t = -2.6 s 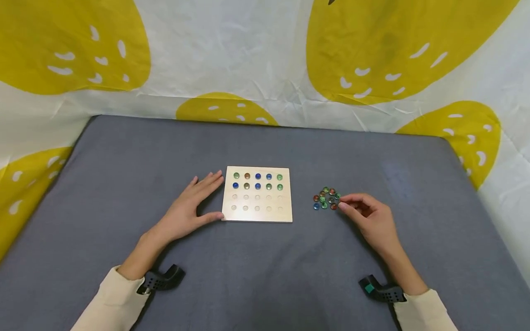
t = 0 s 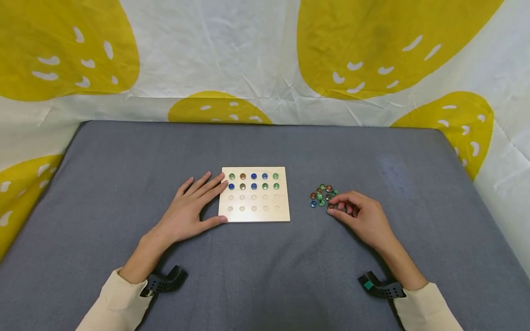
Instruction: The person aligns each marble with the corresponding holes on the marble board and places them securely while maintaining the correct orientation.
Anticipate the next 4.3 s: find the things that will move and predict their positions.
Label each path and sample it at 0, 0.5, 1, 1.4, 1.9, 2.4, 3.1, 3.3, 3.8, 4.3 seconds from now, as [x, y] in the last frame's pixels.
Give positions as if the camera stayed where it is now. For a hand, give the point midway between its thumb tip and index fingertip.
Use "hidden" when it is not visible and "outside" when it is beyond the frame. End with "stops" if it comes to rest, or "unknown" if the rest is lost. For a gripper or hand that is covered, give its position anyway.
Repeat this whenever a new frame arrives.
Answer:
red glass marble: [330, 207] [330, 208] [320, 200] [300, 193] [284, 192] [267, 193] [244, 197] [240, 197] [234, 197] [232, 198]
right hand: [336, 209] [336, 211] [326, 205] [304, 198] [288, 195] [270, 196] [247, 198] [242, 198] [236, 198] [235, 200]

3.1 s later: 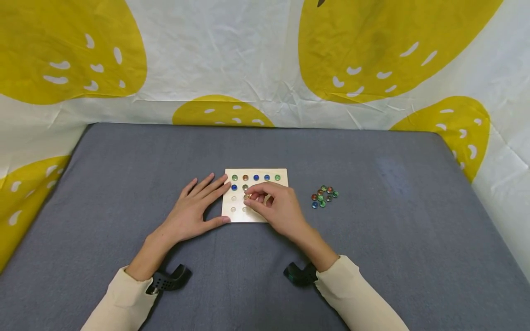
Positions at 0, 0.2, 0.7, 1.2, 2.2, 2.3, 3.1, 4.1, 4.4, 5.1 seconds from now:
red glass marble: [248, 197] [244, 197] [237, 197] stops
right hand: [250, 198] [245, 198] [239, 199] [238, 200] [237, 197] [237, 197] [237, 197] [271, 182] [287, 180] [337, 176]

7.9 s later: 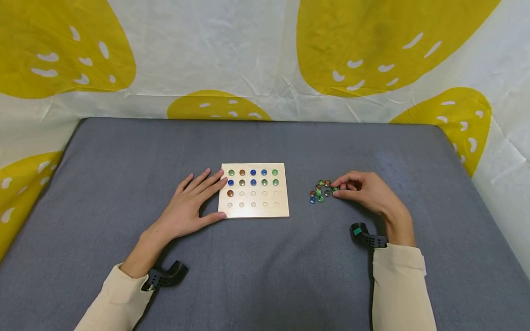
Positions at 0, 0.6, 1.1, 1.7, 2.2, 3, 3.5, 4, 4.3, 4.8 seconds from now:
green glass marble: [335, 189] [334, 188] [335, 187] [334, 176] [310, 178] [289, 176] [271, 182] [257, 187] [250, 190] [245, 195]
right hand: [339, 191] [340, 191] [339, 190] [339, 179] [315, 180] [293, 178] [275, 185] [260, 191] [253, 192] [246, 196]

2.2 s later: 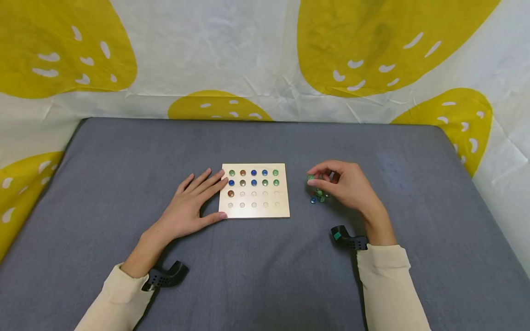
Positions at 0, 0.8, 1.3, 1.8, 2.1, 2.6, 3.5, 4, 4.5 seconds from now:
green glass marble: [311, 177] [290, 175] [272, 181] [258, 187] [251, 190] [245, 195] stops
right hand: [316, 180] [294, 178] [276, 184] [260, 190] [253, 192] [247, 196] stops

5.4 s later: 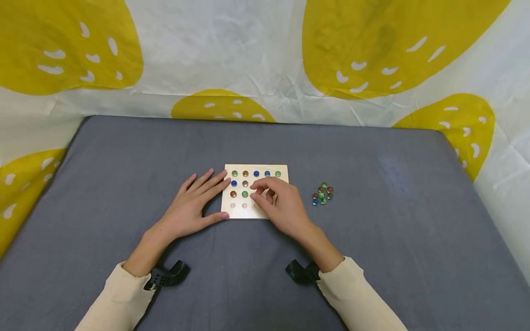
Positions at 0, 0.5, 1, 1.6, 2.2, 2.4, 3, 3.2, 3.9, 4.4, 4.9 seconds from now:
right hand: [256, 193] [290, 197] [314, 206] [321, 203] [318, 206] [316, 207] [315, 209] [315, 208] [316, 207] [316, 206] [318, 203]

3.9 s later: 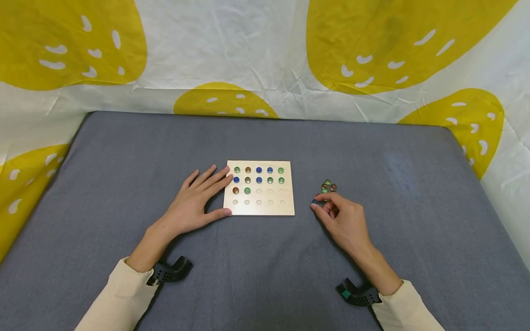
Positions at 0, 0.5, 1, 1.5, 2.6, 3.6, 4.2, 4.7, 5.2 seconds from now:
blue glass marble: [315, 201] [315, 201] [317, 198] [317, 195] [276, 186] [261, 188] stops
right hand: [319, 204] [320, 203] [322, 200] [322, 197] [280, 188] [264, 189] stops

